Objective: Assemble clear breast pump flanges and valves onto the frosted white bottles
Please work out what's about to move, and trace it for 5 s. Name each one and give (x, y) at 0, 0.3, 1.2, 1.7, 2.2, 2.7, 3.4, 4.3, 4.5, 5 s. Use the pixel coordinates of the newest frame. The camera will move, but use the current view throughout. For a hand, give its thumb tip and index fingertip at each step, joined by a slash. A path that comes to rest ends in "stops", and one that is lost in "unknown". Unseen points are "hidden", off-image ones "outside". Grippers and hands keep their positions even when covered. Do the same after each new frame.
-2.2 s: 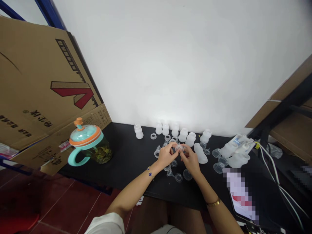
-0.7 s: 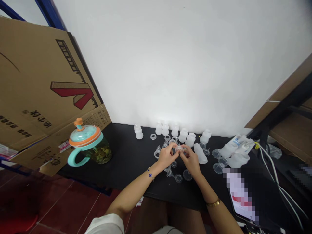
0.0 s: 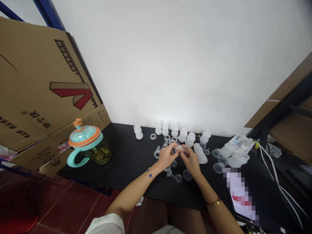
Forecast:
right hand: (180, 150)/(180, 147) (180, 150)/(180, 147) (179, 150)/(179, 147) (179, 150)/(179, 151) (179, 150)/(180, 153) (179, 150)/(180, 154) (179, 150)/(181, 154) (181, 149)/(181, 148) (181, 149)/(181, 149) (180, 149)/(180, 151)

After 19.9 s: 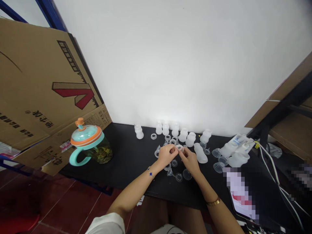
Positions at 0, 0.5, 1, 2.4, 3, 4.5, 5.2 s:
left hand: (176, 148)/(175, 153) (177, 148)/(176, 152) (177, 147)/(178, 146) (178, 149)/(179, 143) (177, 150)/(178, 145) stops

